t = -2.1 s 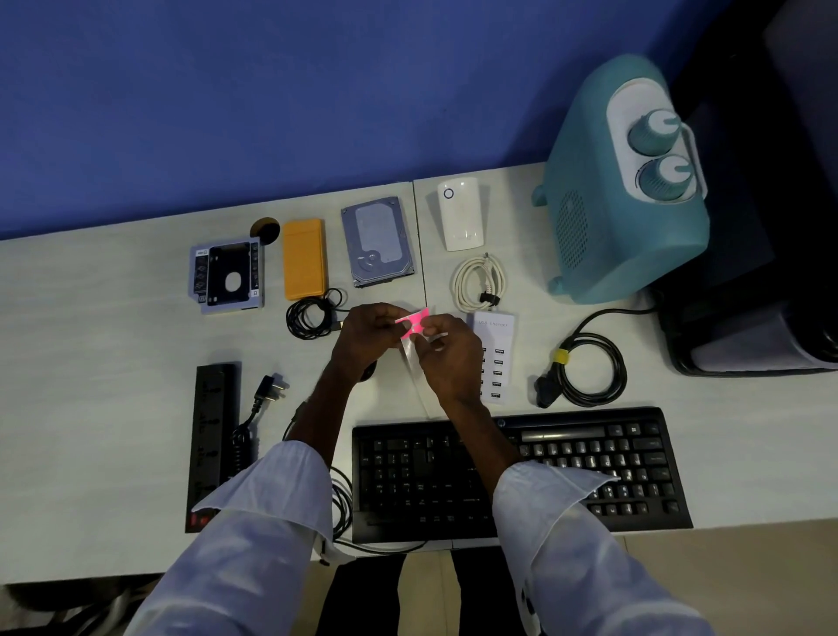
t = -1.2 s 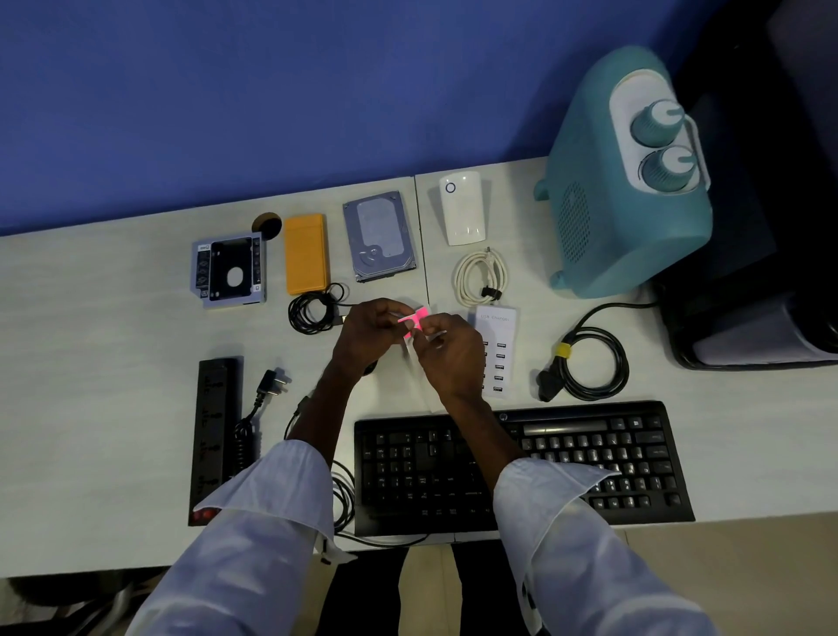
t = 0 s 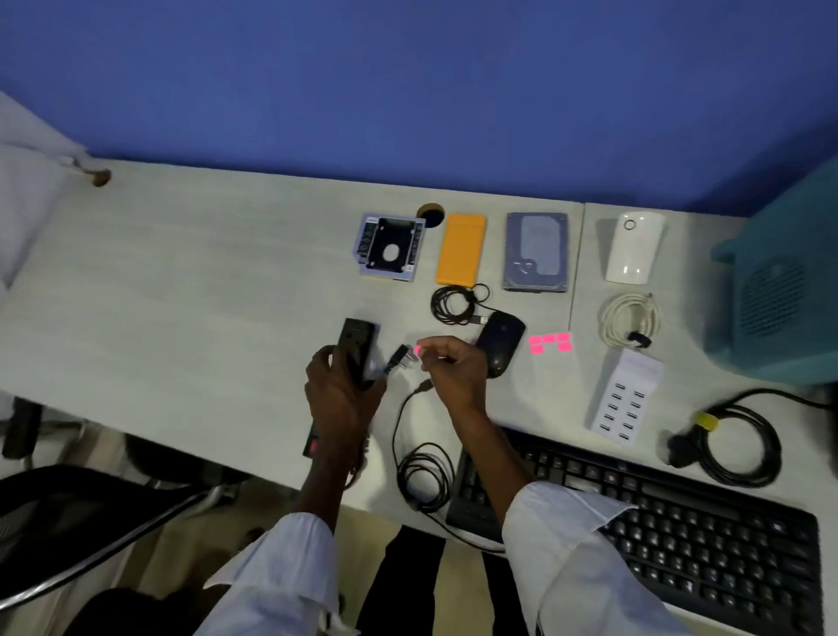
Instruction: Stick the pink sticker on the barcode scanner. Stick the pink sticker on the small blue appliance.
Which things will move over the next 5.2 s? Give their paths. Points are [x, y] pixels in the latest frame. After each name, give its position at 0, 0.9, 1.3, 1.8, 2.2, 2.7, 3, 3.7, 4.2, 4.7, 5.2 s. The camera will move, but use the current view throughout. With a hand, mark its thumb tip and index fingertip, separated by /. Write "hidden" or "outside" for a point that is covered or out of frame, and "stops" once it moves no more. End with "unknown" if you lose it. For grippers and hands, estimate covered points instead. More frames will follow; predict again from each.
sticker backing sheet with pink stickers: [553, 378] [553, 378] [553, 378] [553, 378] [553, 378] [553, 378] [553, 378] [553, 378] [559, 363] [563, 362] [557, 370]
black power strip with coiled cord: [339, 387] [328, 387] [340, 386] [336, 382] [337, 379] [340, 367] stops
small pink sticker: [418, 350] [369, 364] [346, 365] [342, 354] [347, 355] hidden hidden hidden hidden hidden hidden
left hand: [383, 381]/[350, 356] [336, 376]/[339, 368] [329, 374]/[353, 369] [327, 370]/[349, 366] [332, 358]/[352, 363] [357, 359]/[337, 324] [364, 368]/[337, 324] [489, 353]/[475, 312] [543, 370]/[544, 325] [564, 366]/[550, 341] [567, 341]/[562, 340]
right hand: [421, 355]/[415, 348] [371, 366]/[371, 366] [346, 367]/[348, 363] [340, 356]/[348, 348] [345, 351]/[363, 346] [376, 371]/[380, 357] [407, 367]/[409, 355] [548, 363]/[561, 344] [547, 374]/[576, 351] [558, 370]/[580, 349] [562, 364]/[577, 351]

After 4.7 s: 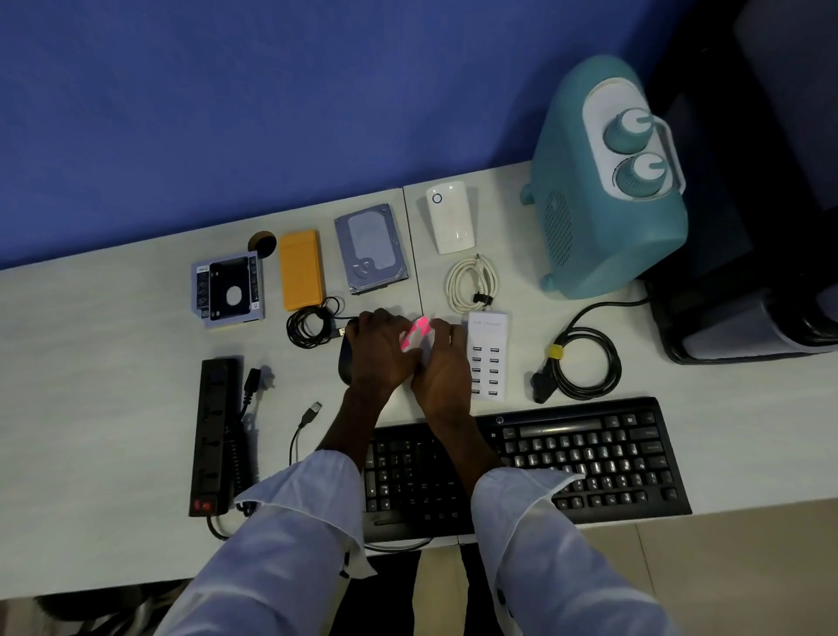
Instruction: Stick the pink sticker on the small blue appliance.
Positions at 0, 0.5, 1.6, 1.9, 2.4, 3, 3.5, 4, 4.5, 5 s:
sticker backing sheet with pink stickers: [420, 346] [417, 356] [412, 360] [412, 362] [412, 363] [410, 363] [409, 368] [411, 372] [416, 369] [450, 357]
small pink sticker: hidden hidden hidden hidden hidden [420, 332] [419, 335] [432, 331] [445, 328] [460, 324]
left hand: [423, 350]/[406, 330] [417, 326]/[415, 325] [410, 327]/[410, 331] [409, 327]/[409, 332] [410, 328]/[412, 332] [416, 324]/[405, 316] [419, 333]/[415, 330] [417, 336]/[415, 334] [405, 328]/[404, 331] [451, 314]/[456, 309]
right hand: [419, 355]/[434, 327] [420, 348]/[430, 331] [418, 338]/[424, 339] [426, 336]/[424, 339] [431, 335]/[429, 331] [432, 337]/[428, 338] [427, 337]/[419, 333] [427, 339]/[422, 335] [431, 327]/[434, 332] [466, 332]/[467, 322]

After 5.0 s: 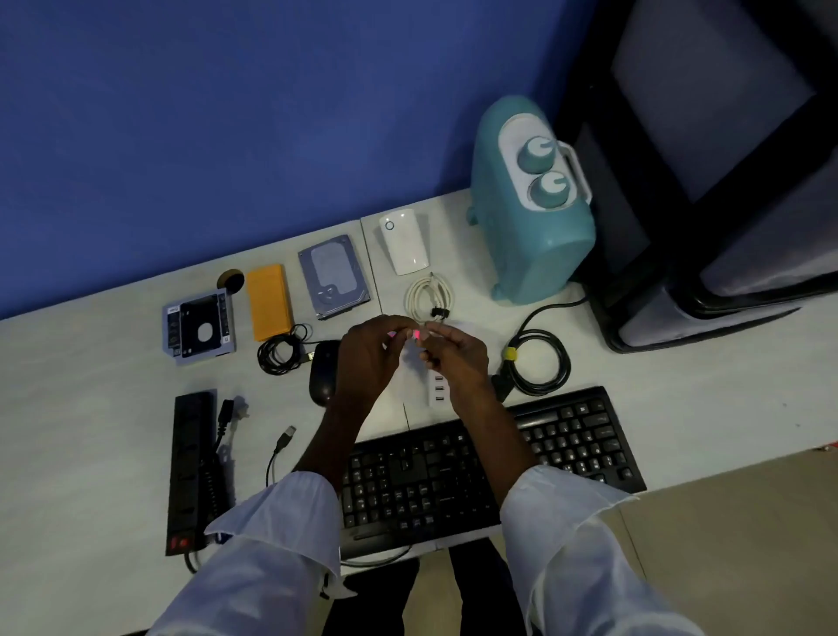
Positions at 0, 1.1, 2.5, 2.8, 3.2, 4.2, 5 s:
small blue fan heater with cord: [530, 203] [509, 205] [420, 252] [416, 254] [433, 235] [454, 214] [515, 193]
small pink sticker: [416, 334] [591, 244] [515, 188] [494, 203] [483, 198] hidden hidden
left hand: [406, 325]/[411, 321] [567, 189]/[493, 179] [371, 290]/[387, 282] [372, 292]/[398, 281] [378, 289]/[408, 278] [410, 258]/[415, 252] [569, 213]/[489, 195]
right hand: [422, 341]/[423, 332] [582, 255]/[584, 246] [523, 185]/[510, 187] [502, 198]/[494, 194] [490, 199]/[482, 196] [527, 233]/[527, 231] [546, 271]/[554, 278]

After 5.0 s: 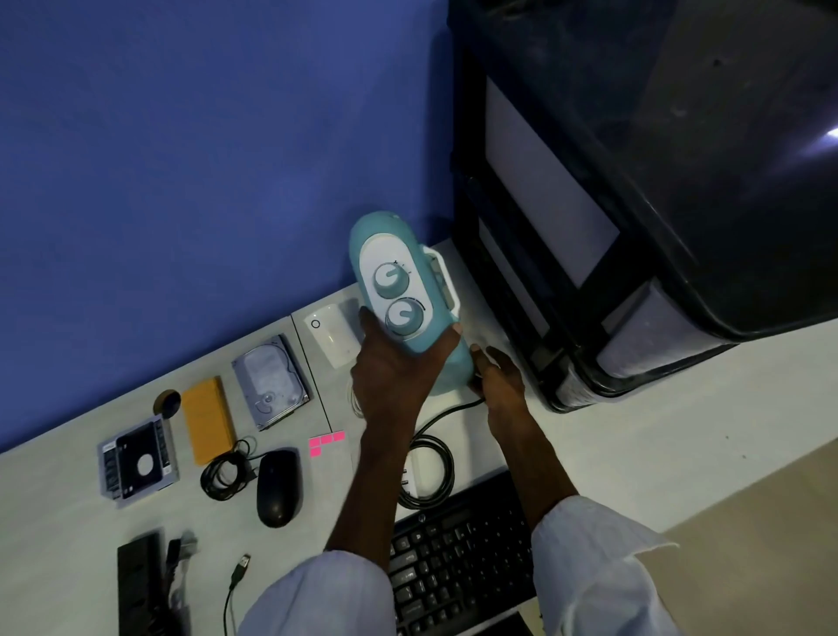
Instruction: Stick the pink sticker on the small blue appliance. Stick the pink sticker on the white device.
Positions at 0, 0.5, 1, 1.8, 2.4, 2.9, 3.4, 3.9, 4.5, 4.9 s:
small blue fan heater with cord: [410, 302] [430, 306] [429, 309] [429, 309] [429, 309] [432, 298] [437, 289] stops
white multi-port USB charger: [410, 472] [410, 472] [410, 472] [377, 474] [376, 461] stops
left hand: [457, 324]/[386, 306] [440, 351]/[400, 333] [409, 472]/[380, 457] [414, 449]/[394, 414] [400, 445]/[356, 421] [453, 470]/[449, 417] [333, 449]/[317, 434] [331, 464]/[310, 428] [332, 460]/[314, 428] [337, 461]/[321, 441]
right hand: [472, 347]/[485, 347] [484, 367]/[501, 363] [446, 459]/[453, 450] [494, 426]/[490, 416] [470, 415]/[499, 391] [417, 365]/[488, 323] [388, 428]/[416, 412] [327, 480]/[327, 456] [329, 488]/[335, 447] [328, 494]/[332, 455]

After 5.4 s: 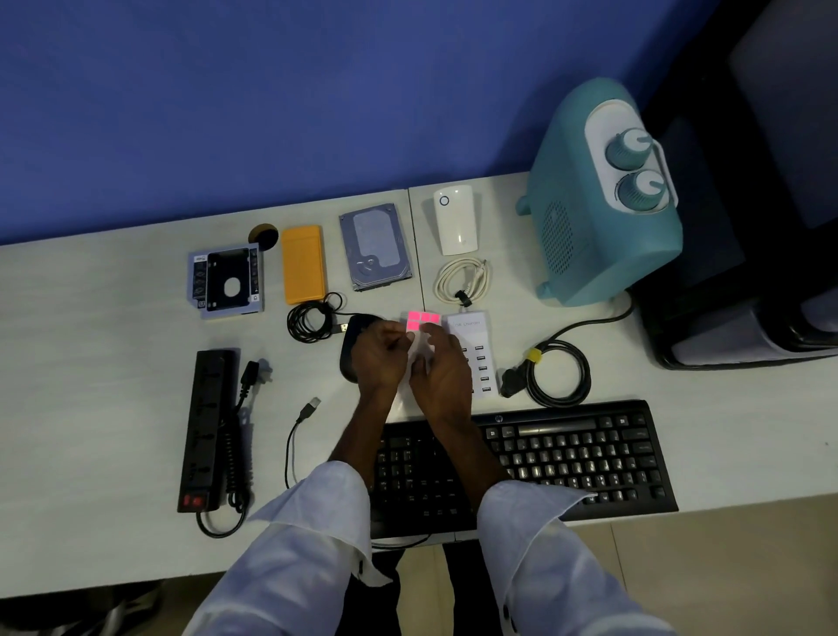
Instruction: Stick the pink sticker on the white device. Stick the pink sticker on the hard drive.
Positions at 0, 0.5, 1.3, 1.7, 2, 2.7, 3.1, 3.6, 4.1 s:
small pink sticker: hidden hidden [438, 321] [474, 255] [469, 208] [460, 200] stops
left hand: [409, 336]/[402, 331] [400, 343]/[407, 337] [411, 319]/[407, 305] [450, 252]/[442, 239] [462, 222]/[443, 180] [464, 221]/[451, 181] [465, 223]/[449, 183] [427, 324]/[415, 297] [427, 355]/[418, 326]
right hand: [420, 356]/[427, 325] [413, 336]/[417, 332] [445, 320]/[442, 309] [475, 260]/[476, 250] [465, 213]/[470, 209] [458, 206]/[472, 199] [459, 205]/[478, 203] [439, 309]/[442, 290] [428, 368]/[432, 343]

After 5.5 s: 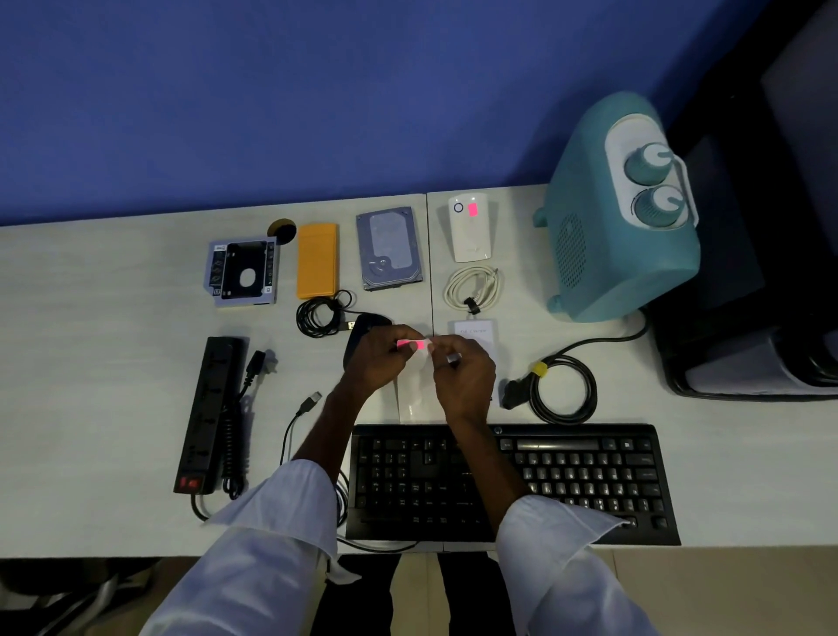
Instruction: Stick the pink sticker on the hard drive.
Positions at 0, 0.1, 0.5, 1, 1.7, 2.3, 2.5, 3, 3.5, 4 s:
small pink sticker: [428, 344] [437, 338] [427, 326] [403, 288] [377, 224] stops
left hand: [414, 342]/[418, 339] [412, 342]/[415, 339] [424, 318]/[425, 321] [396, 284]/[399, 279] [380, 281]/[384, 261] [384, 290]/[384, 262] [387, 296]/[386, 274] [416, 377]/[406, 339] [406, 354]/[408, 351] [407, 350]/[411, 348]
right hand: [438, 347]/[434, 339] [441, 343]/[436, 336] [434, 327]/[429, 317] [404, 285]/[406, 284] [381, 219]/[387, 222] [384, 231]/[399, 223] [402, 253]/[412, 249] [418, 362]/[424, 350] [414, 367]/[419, 351] [417, 351]/[416, 349]

